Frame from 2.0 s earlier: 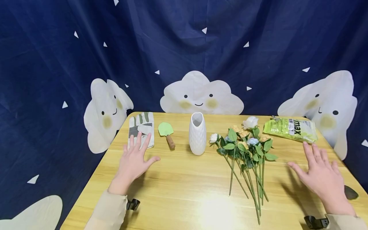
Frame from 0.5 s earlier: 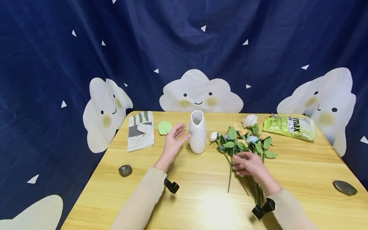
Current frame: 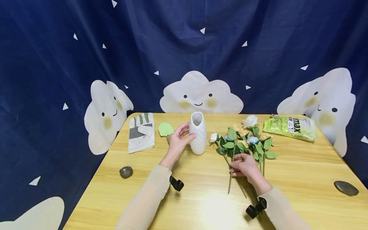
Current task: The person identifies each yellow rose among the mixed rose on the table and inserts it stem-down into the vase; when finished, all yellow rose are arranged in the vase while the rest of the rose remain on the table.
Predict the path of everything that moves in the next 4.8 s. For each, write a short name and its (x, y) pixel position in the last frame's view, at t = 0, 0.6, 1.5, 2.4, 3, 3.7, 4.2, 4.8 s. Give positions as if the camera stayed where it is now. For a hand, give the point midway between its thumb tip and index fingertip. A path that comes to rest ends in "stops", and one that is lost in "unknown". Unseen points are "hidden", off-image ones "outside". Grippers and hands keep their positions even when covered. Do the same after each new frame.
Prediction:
yellow rose: (235, 128) (238, 101) (223, 34) (182, 78) (186, 104) stops
right hand: (231, 160) (232, 138) (207, 90) (196, 111) (220, 128) (255, 152) (249, 169) (249, 168)

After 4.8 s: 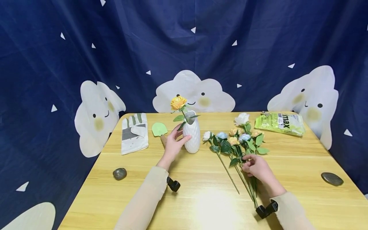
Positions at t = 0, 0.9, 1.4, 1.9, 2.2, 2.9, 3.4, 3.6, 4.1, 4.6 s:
yellow rose: (233, 141) (249, 113) (239, 83) (235, 37) (218, 31) (195, 73) (193, 89) (195, 92) stops
right hand: (242, 165) (245, 142) (233, 115) (217, 75) (206, 70) (193, 100) (193, 110) (196, 112) (213, 120) (235, 129)

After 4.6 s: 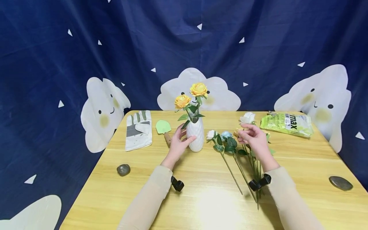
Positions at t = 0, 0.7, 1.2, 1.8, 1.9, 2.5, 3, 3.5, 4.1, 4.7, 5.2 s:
yellow rose: (262, 134) (262, 134) (262, 134) (265, 133) (267, 132) (281, 115) (270, 102) (256, 68) (257, 50) (239, 58) (234, 68)
right hand: (239, 129) (267, 147) (262, 158) (263, 158) (264, 156) (275, 143) (264, 133) (244, 105) (226, 86) (216, 93) (211, 98)

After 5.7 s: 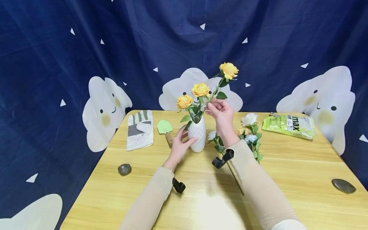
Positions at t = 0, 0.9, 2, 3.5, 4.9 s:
yellow rose: (229, 72) (209, 98) (204, 103) stops
yellow rose: (241, 132) (241, 132) (241, 132) (245, 123) (271, 81)
right hand: (210, 102) (206, 118) (245, 141) (251, 163) (233, 127)

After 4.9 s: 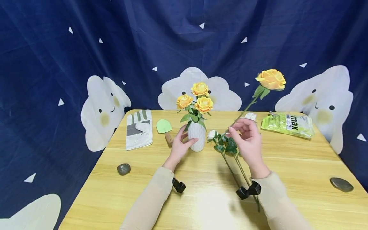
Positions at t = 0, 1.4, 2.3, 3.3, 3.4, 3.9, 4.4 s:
yellow rose: (271, 80) (244, 95) (230, 83) (197, 111) (190, 114) (176, 151) (173, 143)
right hand: (232, 126) (207, 118) (203, 112) (196, 121) (196, 123) (190, 126) (190, 125)

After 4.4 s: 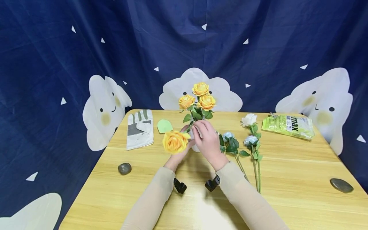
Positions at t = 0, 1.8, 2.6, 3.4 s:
yellow rose: (175, 142) (183, 136) (189, 118) (190, 117)

